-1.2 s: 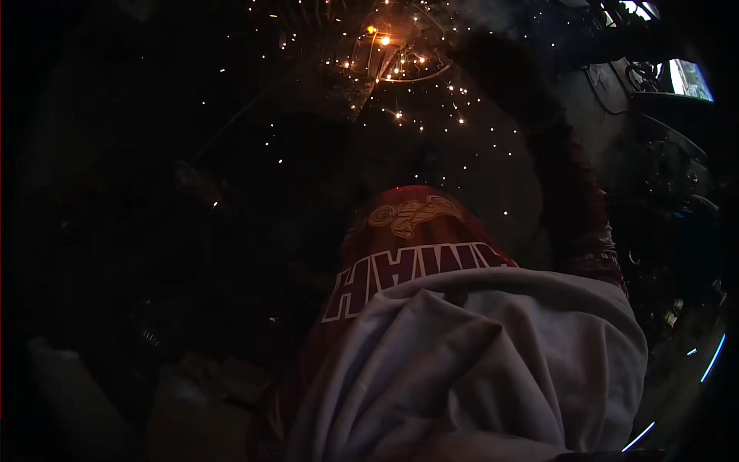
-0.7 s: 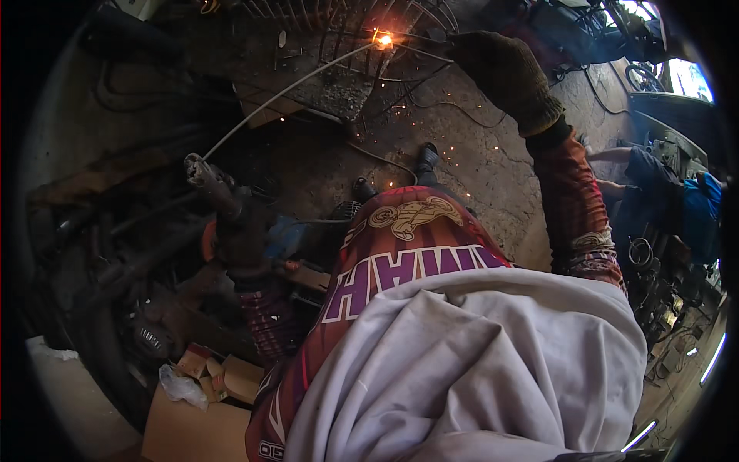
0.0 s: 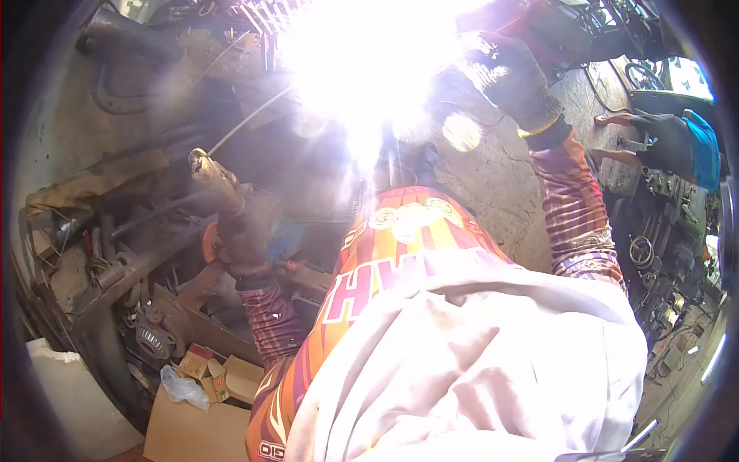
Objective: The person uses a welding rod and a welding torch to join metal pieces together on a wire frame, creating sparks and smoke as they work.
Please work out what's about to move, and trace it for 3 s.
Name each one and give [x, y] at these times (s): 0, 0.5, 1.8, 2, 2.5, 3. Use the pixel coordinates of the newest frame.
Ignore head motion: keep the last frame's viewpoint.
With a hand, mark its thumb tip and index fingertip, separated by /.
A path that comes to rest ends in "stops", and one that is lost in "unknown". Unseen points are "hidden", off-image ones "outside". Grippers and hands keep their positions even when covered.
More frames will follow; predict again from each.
welding electrode holder: [218, 185] [219, 185] [205, 209] [204, 217] [209, 211] [206, 207]
long welding rod: [275, 99] [280, 95] [262, 96] [249, 102] [258, 99] [261, 93]
left hand: [258, 203]/[254, 200] [256, 204]/[245, 193] [256, 222]/[250, 218] stops
right hand: [469, 57]/[466, 43] [463, 66]/[459, 42] [466, 57]/[467, 43] [467, 82]/[467, 68] [440, 83]/[443, 66] [451, 88]/[449, 70]

